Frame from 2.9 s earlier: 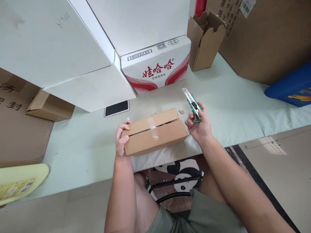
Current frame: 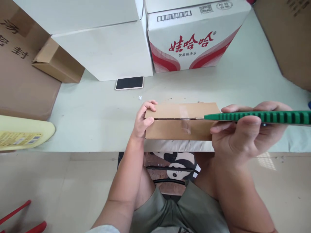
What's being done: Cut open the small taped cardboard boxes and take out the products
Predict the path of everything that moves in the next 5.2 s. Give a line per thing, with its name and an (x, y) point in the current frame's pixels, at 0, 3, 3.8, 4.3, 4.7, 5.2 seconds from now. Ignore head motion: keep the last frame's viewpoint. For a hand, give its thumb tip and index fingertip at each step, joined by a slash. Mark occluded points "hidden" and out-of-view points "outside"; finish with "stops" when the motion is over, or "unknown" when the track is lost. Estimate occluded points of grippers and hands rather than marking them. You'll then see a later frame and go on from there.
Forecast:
small brown cardboard box: (181, 121) (183, 121) (182, 128) (175, 132) (177, 126) (178, 139)
green utility knife: (253, 117) (219, 103) stops
left hand: (155, 120)/(152, 113) (162, 120)/(153, 105) (151, 122)/(140, 96) (140, 119)/(131, 103) (139, 115)/(139, 114) (143, 147)/(144, 126)

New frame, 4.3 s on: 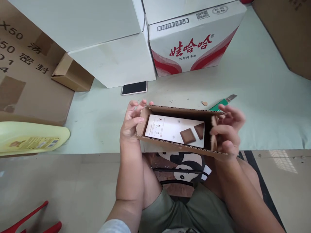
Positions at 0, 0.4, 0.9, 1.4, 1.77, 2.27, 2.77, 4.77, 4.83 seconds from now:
small brown cardboard box: (179, 131) (182, 126) (188, 149) (187, 165) (184, 160) (176, 168) (186, 152) (189, 101) (189, 96)
white chocolate product box: (175, 131) (175, 131) (175, 131) (175, 131) (182, 129) (199, 129) outside hidden (249, 46)
left hand: (145, 120)/(137, 106) (145, 117)/(145, 116) (149, 146)/(150, 126) (157, 156)/(154, 133) (160, 155)/(159, 130) (168, 163)/(150, 129) (162, 146)/(156, 124) (151, 109)/(155, 106) (153, 108)/(157, 106)

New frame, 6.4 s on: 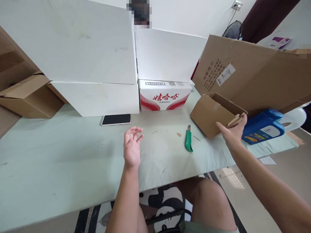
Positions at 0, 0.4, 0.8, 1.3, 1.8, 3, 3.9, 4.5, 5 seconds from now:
small brown cardboard box: (217, 115) (207, 104) (199, 92) stops
small brown cardboard box: hidden (58, 107) (58, 107) (58, 107) (58, 107) (58, 107) (64, 118) (98, 138) (152, 148)
left hand: (131, 138)/(135, 129) (147, 136)/(143, 142) (141, 136)/(130, 146) (135, 133)/(139, 137) (75, 155)/(89, 138) (45, 173)/(52, 152) (47, 173)/(54, 160) (42, 180)/(24, 180) (116, 150)/(117, 145)
right hand: (215, 122)/(242, 113) (205, 119)/(211, 116) (189, 117)/(190, 111) (150, 141)/(145, 131) (91, 152)/(86, 147) (56, 146)/(51, 129) (58, 142)/(47, 128) (115, 160)/(104, 146) (167, 160)/(166, 143)

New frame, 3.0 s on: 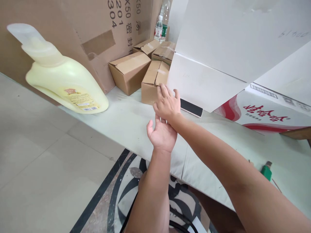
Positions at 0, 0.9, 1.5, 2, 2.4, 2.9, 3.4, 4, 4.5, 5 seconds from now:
green utility knife: (266, 171) (266, 171) (266, 171) (266, 171) (272, 174) (271, 170) outside outside outside outside
small brown cardboard box: (155, 82) (155, 82) (170, 112) (230, 153) (235, 152) (250, 165) (253, 168) (267, 186) (285, 195) (283, 191)
left hand: (152, 118)/(159, 106) (153, 119)/(161, 113) (153, 122)/(144, 115) (212, 136)/(214, 132) (212, 136)/(210, 132) (226, 147)/(221, 141) (228, 146)/(224, 141) (240, 163)/(231, 153) (250, 168)/(239, 157) (248, 166)/(239, 156)
right hand: (157, 102)/(157, 87) (157, 100)/(154, 85) (193, 140)/(189, 123) (234, 175)/(248, 160) (263, 175)/(271, 166) (277, 180)/(275, 171) outside outside outside outside

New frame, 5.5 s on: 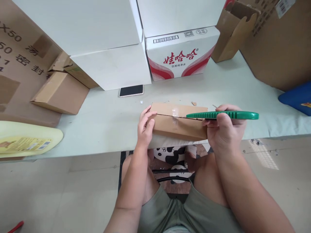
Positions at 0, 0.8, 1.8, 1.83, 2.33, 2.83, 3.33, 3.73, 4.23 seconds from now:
green utility knife: (219, 115) (217, 118) (221, 119) (221, 118) (220, 119) (255, 98) (210, 109) (211, 109) (205, 110)
small brown cardboard box: (178, 121) (178, 121) (180, 121) (180, 122) (180, 121) (180, 121) (176, 114) (176, 112) (175, 115)
left hand: (154, 119)/(157, 113) (152, 119)/(154, 111) (152, 119)/(154, 118) (152, 119)/(154, 119) (152, 118)/(154, 119) (154, 121)/(153, 115) (169, 133)/(159, 132) (165, 130)/(162, 120) (165, 130)/(162, 122)
right hand: (217, 111)/(216, 112) (215, 112)/(215, 116) (222, 115)/(222, 117) (222, 114)/(222, 117) (214, 115)/(216, 116) (280, 100)/(257, 99) (201, 120)/(202, 108) (200, 118)/(205, 109) (197, 122)/(201, 115)

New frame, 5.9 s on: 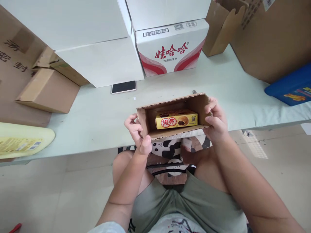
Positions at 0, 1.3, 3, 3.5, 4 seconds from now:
small brown cardboard box: (174, 117) (172, 117) (175, 114) (175, 111) (174, 109)
yellow snack box: (176, 120) (169, 112) (217, 60) (209, 46) (196, 37)
left hand: (149, 136)/(141, 132) (153, 127)/(149, 125) (144, 122)/(143, 122) unknown
right hand: (201, 117)/(202, 113) (177, 116)/(171, 113) (221, 63)/(222, 61) (202, 59)/(204, 54) (213, 119)/(197, 95)

